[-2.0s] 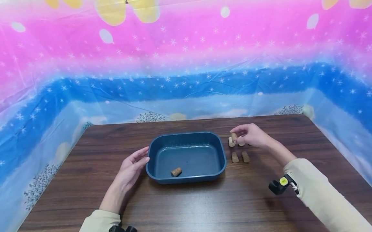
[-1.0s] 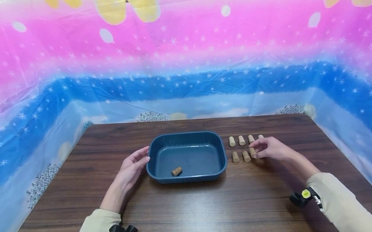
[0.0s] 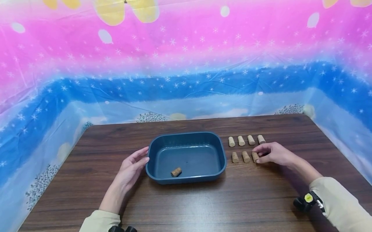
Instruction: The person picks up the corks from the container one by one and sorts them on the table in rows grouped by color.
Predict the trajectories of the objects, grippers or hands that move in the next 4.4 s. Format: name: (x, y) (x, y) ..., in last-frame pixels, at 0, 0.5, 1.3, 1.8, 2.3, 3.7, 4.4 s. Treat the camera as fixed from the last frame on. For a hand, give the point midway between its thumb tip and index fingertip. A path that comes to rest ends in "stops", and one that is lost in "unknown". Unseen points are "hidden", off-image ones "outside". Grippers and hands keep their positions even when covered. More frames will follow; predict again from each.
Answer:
right hand: (247, 154) (248, 154) (248, 153) (249, 144) (232, 142) (189, 152) (174, 164)

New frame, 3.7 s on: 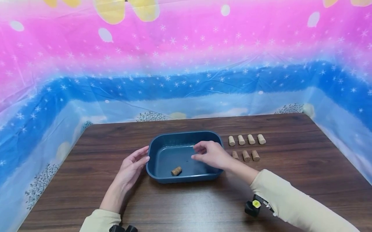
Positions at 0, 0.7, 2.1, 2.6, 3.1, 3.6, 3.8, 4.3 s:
dark brown cork: (177, 171) (176, 172) (176, 161) (181, 152) (192, 144) (207, 140) (213, 138) (229, 136)
right hand: (189, 151) (174, 164) (172, 160) (178, 150) (188, 143) (204, 138) (209, 136) (224, 134)

